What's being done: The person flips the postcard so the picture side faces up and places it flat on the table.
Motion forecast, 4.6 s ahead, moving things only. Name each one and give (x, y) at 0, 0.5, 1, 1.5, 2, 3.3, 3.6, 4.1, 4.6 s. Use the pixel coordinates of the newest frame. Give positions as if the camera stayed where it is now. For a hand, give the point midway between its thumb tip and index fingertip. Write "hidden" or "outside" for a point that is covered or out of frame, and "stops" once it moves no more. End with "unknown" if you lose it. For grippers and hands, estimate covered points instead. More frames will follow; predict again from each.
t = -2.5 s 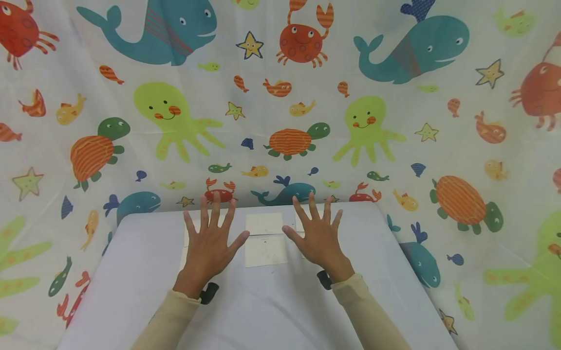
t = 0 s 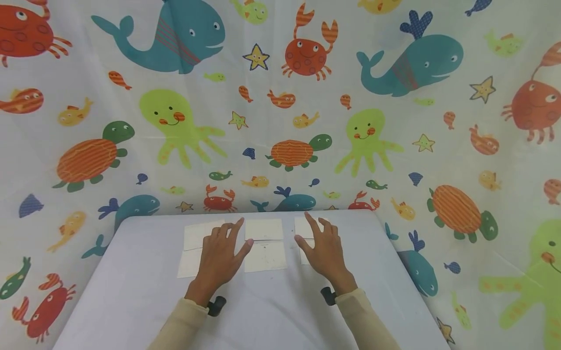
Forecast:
left hand: (242, 232) (249, 231) (258, 231) (273, 233) (284, 234) (295, 245) (296, 246) stops
right hand: (296, 226) (303, 226) (310, 228) (322, 229) (327, 232) (333, 242) (333, 244) (332, 246) (330, 247)

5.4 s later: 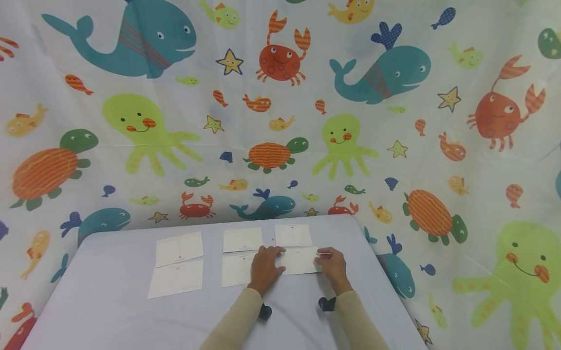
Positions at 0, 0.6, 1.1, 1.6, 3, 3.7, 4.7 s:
dark green postcard with white back: (301, 261) (302, 260) (299, 253) (294, 248) (298, 246) (299, 249) (299, 254)
left hand: (279, 260) (277, 260) (273, 250) (269, 245) (272, 246) (273, 251) (273, 260)

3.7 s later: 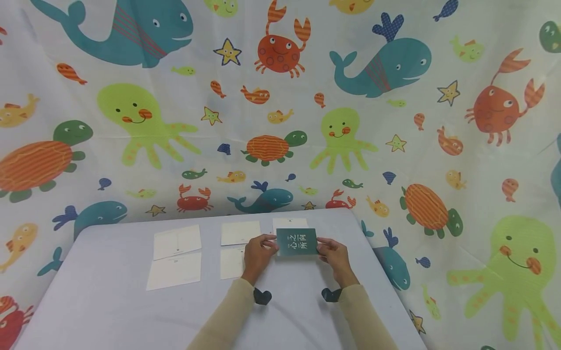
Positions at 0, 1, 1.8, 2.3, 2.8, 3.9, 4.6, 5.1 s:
dark green postcard with white back: (296, 241) (296, 246) (295, 252) stops
left hand: (271, 243) (271, 252) (272, 258) (273, 260) (273, 260) (270, 247) (268, 235) (266, 231)
right hand: (314, 244) (313, 252) (312, 258) (312, 260) (312, 260) (311, 245) (306, 233) (304, 228)

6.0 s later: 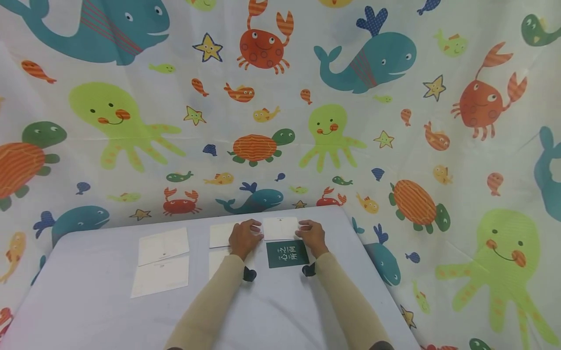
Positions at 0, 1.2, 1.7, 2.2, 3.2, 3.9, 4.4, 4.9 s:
cream postcard with small printed characters: (280, 228) (280, 226) (280, 220) (280, 217) (281, 213) stops
left hand: (256, 231) (256, 227) (256, 222) (256, 219) stops
right hand: (293, 228) (294, 227) (294, 221) (294, 217) (295, 213) stops

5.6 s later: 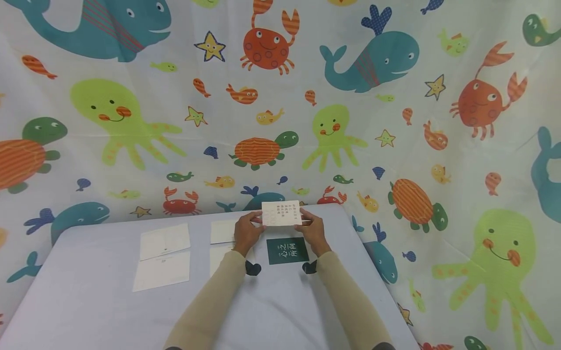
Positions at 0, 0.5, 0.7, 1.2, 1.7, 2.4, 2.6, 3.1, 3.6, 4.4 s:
cream postcard with small printed characters: (281, 213) (282, 213) (282, 215) (282, 220) (282, 222) stops
left hand: (258, 220) (258, 222) (258, 224) (257, 229) (257, 232) (258, 235) (258, 235) (257, 235) (252, 234) (242, 232)
right hand: (293, 217) (293, 220) (293, 222) (293, 226) (293, 228) (294, 231) (294, 231) (294, 230) (288, 228) (276, 226)

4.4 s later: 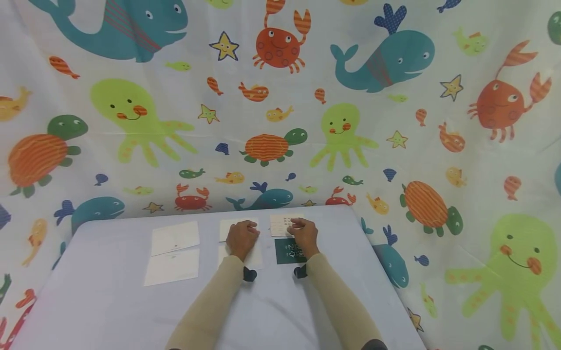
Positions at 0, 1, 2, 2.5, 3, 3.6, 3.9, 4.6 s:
white-backed postcard: (230, 227) (230, 227) (230, 227) (230, 227) (240, 230) (242, 228) (242, 226) (244, 222)
left hand: (251, 229) (235, 228) (213, 230) (212, 232) (214, 231) (212, 229) (212, 228) (215, 223)
right hand: (284, 225) (272, 225) (259, 228) (254, 231) (252, 230) (256, 228) (257, 227) (258, 222)

